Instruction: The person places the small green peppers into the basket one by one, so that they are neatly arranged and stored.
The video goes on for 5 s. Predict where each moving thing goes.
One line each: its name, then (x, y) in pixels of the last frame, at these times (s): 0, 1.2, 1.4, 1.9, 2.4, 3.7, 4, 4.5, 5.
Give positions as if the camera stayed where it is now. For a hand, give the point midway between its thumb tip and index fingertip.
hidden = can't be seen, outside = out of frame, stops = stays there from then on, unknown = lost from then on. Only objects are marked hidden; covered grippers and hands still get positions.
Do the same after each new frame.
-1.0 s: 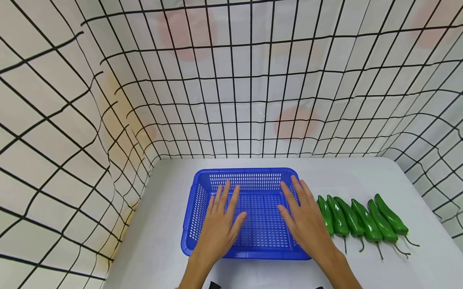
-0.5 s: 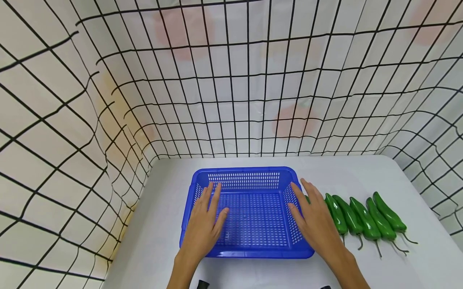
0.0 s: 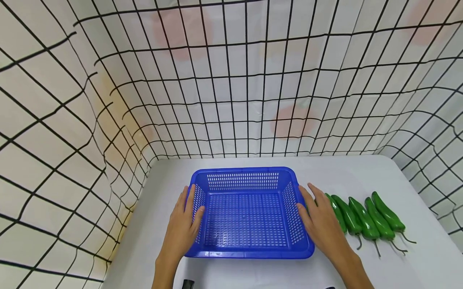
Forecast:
green pepper: hidden (311, 213) (312, 213) (310, 213) (310, 210) (317, 204) (316, 203) (315, 199) (312, 196)
left hand: (202, 196) (191, 207) stops
right hand: (301, 195) (310, 203) (307, 204) (306, 203) (306, 201) (317, 191) (317, 189) (315, 185) (312, 182)

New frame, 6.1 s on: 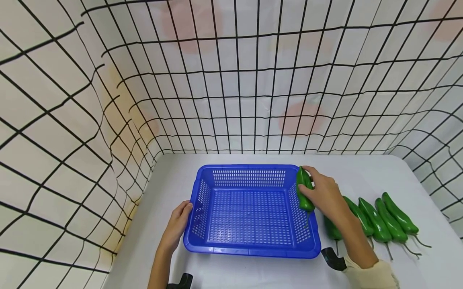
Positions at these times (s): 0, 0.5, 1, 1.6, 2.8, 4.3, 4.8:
green pepper: (305, 189) (297, 189) (286, 189) (276, 191) (254, 192) (225, 199) (222, 200)
right hand: (304, 175) (297, 174) (285, 175) (272, 177) (249, 183) (222, 191) (219, 193)

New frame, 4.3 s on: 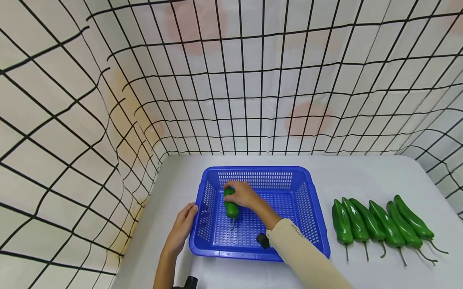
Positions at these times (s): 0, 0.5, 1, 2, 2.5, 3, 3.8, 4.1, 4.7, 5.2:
blue plastic basket: (259, 214) (259, 214) (259, 214) (259, 214) (260, 215) (265, 217) (271, 220) stops
green pepper: (231, 202) (228, 204) (225, 205) (236, 211) stops
left hand: (203, 205) (203, 205) (203, 205) (203, 205) (204, 206) (207, 206) (212, 209) (213, 209) (211, 203) (213, 204)
right hand: (227, 193) (224, 195) (223, 196) (237, 184) (269, 173) (317, 170) (340, 200) (341, 201) (335, 204) (337, 202)

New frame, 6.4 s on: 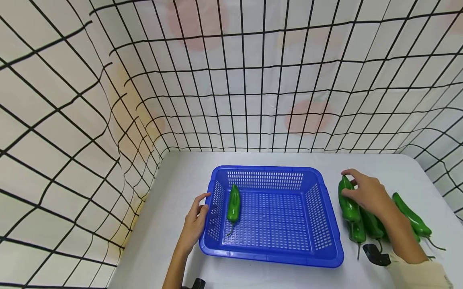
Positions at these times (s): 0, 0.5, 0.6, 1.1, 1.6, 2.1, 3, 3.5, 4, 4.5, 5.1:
green pepper: (348, 200) (340, 191) (337, 190) (319, 186) (300, 189) (282, 194) (261, 202) (251, 205) (246, 206) (241, 206) (241, 205)
right hand: (344, 182) (335, 173) (334, 172) (315, 169) (298, 172) (280, 178) (258, 186) (249, 190) (244, 191) (240, 190) (240, 185)

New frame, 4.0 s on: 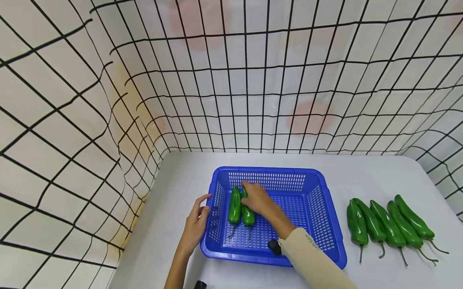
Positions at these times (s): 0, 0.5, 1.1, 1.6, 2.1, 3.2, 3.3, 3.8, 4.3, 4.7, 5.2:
right hand: (245, 192) (242, 191) (241, 187) (261, 183) (315, 172) (364, 198) (363, 200) (353, 204) (347, 206) stops

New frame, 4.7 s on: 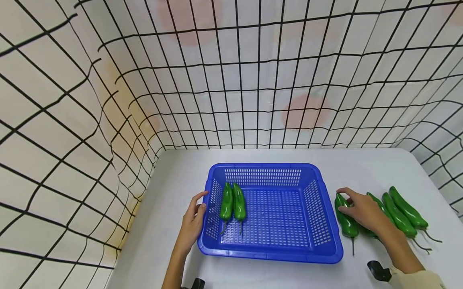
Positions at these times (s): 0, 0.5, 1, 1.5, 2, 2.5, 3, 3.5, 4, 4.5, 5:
green pepper: (346, 216) (347, 215) (349, 211) (350, 205) (345, 197) (340, 192) (334, 188) (323, 186) (308, 187) (296, 189) (283, 190)
right hand: (341, 199) (343, 199) (345, 195) (346, 189) (342, 180) (337, 175) (330, 171) (318, 169) (305, 171) (293, 173) (280, 175)

